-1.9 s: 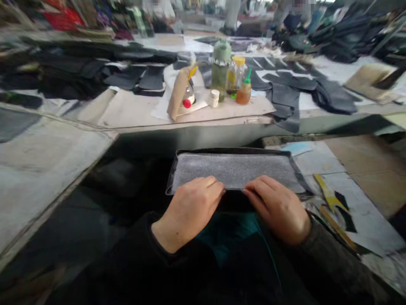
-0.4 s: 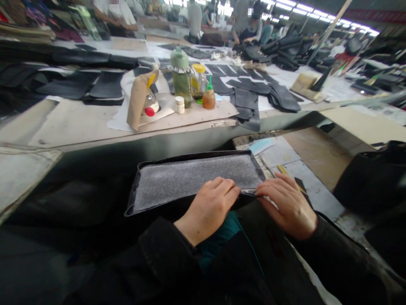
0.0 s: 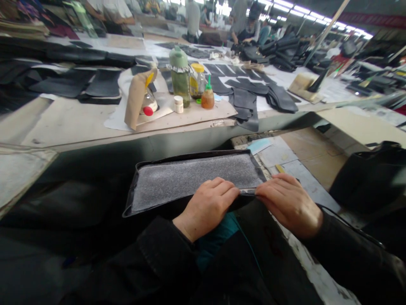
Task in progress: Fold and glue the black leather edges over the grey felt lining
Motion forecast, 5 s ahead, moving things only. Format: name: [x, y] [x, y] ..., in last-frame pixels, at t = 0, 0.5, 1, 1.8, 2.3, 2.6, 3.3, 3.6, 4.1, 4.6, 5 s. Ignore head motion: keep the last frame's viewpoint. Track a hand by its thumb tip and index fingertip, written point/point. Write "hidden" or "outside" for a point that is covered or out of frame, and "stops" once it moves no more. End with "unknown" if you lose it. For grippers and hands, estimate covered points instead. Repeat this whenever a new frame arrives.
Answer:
black leather bag with grey felt base: [195, 182] [196, 180] [206, 179] [192, 188] [190, 184] [193, 182] [202, 183] [206, 182] [202, 185] [203, 184] [211, 184]
left hand: [236, 199]/[239, 196] [241, 188]/[238, 189] [226, 198]/[229, 190] [139, 225]/[148, 223] [140, 213]/[145, 209] [146, 210]/[129, 186] [167, 166]/[171, 150] [188, 165]/[196, 158] [187, 164]/[194, 163] [191, 173]/[196, 173] [217, 163]/[215, 160]
right hand: [264, 195]/[257, 198] [254, 186]/[255, 166] [252, 188]/[251, 167] [234, 202]/[229, 184] [165, 232]/[152, 221] [160, 228]/[149, 219] [226, 154]/[222, 149] [206, 156]/[204, 154] [207, 160]/[205, 164] [212, 167]/[206, 170] [240, 152]/[238, 151]

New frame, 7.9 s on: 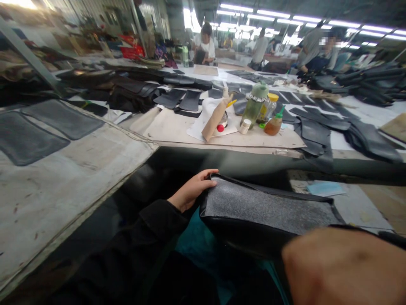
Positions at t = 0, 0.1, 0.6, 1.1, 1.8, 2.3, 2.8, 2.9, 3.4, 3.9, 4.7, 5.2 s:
black leather bag with grey felt base: [265, 212] [249, 210] [247, 210] [247, 211] [246, 211] [246, 213] [235, 224] [236, 226] [252, 211] [256, 210] [284, 218] [287, 217]
yellow notched corner tool: [379, 257] [379, 257] [379, 257] [379, 257] [379, 257] [379, 257] [379, 257] [379, 257] [379, 257] [379, 257] [379, 257] [363, 236]
left hand: [217, 184]/[220, 172] [217, 184]/[221, 173] [217, 185]/[223, 176] [218, 185]/[224, 176] [218, 184]/[222, 176] [218, 184]/[223, 178] [216, 183]/[221, 178] [216, 182]/[221, 180] [217, 183]/[222, 184] [221, 183]/[228, 184] [298, 199]/[304, 199] [301, 199]/[310, 198]

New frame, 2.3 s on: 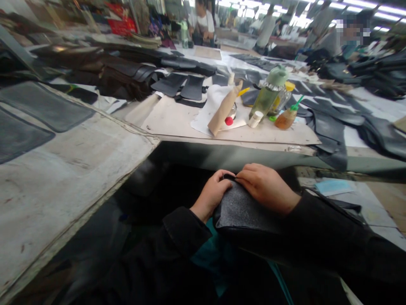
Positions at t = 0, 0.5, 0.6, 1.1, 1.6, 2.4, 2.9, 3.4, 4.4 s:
black leather bag with grey felt base: [265, 220] [252, 232] [254, 235] [271, 218] [276, 217] [305, 225] [309, 224] [312, 247] [298, 224]
yellow notched corner tool: hidden hidden hidden hidden [386, 255] [386, 255] [370, 235] outside outside
left hand: [231, 186]/[235, 178] [228, 185]/[233, 179] [229, 184]/[234, 182] [230, 185]/[236, 186] [236, 186]/[242, 187] [324, 205]/[327, 205] [326, 205]/[334, 204] [359, 231]/[348, 218] outside
right hand: [239, 180]/[238, 183] [242, 194]/[236, 190] [243, 194]/[236, 188] [280, 205]/[268, 195] [304, 217]/[287, 198] outside [361, 242]/[366, 247] outside outside

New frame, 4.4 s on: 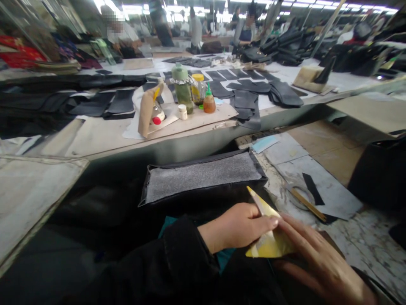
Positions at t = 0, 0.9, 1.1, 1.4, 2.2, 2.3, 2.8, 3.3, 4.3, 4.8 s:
black leather bag with grey felt base: [202, 180] [204, 168] [203, 169] [204, 168] [201, 169] [201, 169] [197, 170] [197, 173] [197, 177] [196, 170]
yellow notched corner tool: [268, 237] [285, 198] [283, 195] [279, 194] [273, 190] [273, 189] [268, 184] [265, 183] [271, 164] [264, 160]
left hand: [277, 223]/[274, 236] [261, 177]/[261, 181] [262, 175]/[263, 177] [263, 176]/[265, 177] [259, 174]/[262, 176] [259, 175]/[262, 176] [257, 175]/[260, 177] [249, 179]/[259, 179] [252, 190]/[260, 181] [247, 158]/[250, 159]
right hand: [287, 257]/[278, 224] [284, 212]/[287, 185] [282, 211]/[285, 182] [274, 207]/[280, 177] [271, 204]/[276, 175] [270, 204]/[276, 174] [270, 199]/[269, 170] [266, 197]/[263, 168] [259, 174]/[256, 163] [267, 167]/[261, 156]

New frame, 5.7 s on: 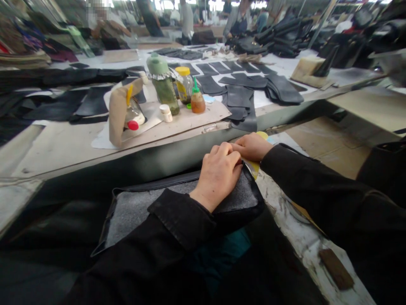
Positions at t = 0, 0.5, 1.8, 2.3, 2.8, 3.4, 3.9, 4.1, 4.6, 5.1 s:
black leather bag with grey felt base: [181, 188] [180, 189] [163, 195] [171, 197] [131, 245] [165, 223] [140, 222] [141, 222] [137, 215] [117, 216]
yellow notched corner tool: [256, 164] [256, 170] [264, 166] [248, 189] [195, 263] outside [84, 303] [86, 297] [83, 295] [91, 280]
left hand: [240, 165]/[237, 164] [239, 170]/[237, 165] [232, 166]/[240, 167] [243, 184]/[241, 186] [175, 300]/[211, 246] outside/[100, 301] [92, 285]/[111, 282] [94, 280]/[112, 280] [99, 269]/[114, 272] [108, 258]/[120, 268]
right hand: [229, 146]/[240, 156] [229, 152]/[237, 160] [260, 157]/[251, 163] unknown

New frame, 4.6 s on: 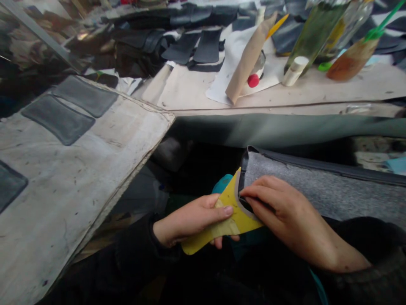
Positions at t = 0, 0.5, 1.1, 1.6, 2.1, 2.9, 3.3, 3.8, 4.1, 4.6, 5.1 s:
black leather bag with grey felt base: [324, 193] [338, 190] [362, 234] [359, 259] [359, 259] [261, 196] [261, 197] [261, 197] [264, 199] [265, 197] [264, 196]
yellow notched corner tool: [221, 220] [227, 213] [228, 226] [207, 218] [196, 167] [230, 147] [230, 146] [230, 141] [231, 139] [234, 136] [237, 134]
left hand: [237, 210]/[238, 217] [245, 207]/[244, 217] [232, 221]/[235, 222] [160, 247]/[195, 226] [194, 160]/[199, 150] [236, 143]/[238, 138] [237, 142]/[239, 137] [244, 142]/[246, 135] [245, 142]/[248, 135] [250, 141]/[253, 135] [252, 142]/[257, 136]
right hand: [250, 200]/[241, 200] [261, 193]/[254, 193] [259, 228]/[253, 208] [254, 224]/[261, 243] [241, 185]/[239, 185] [248, 158]/[246, 158] [248, 158]/[246, 159] [248, 157]/[252, 156] [255, 156]/[254, 155] [260, 153]/[260, 151] [259, 155]/[259, 154]

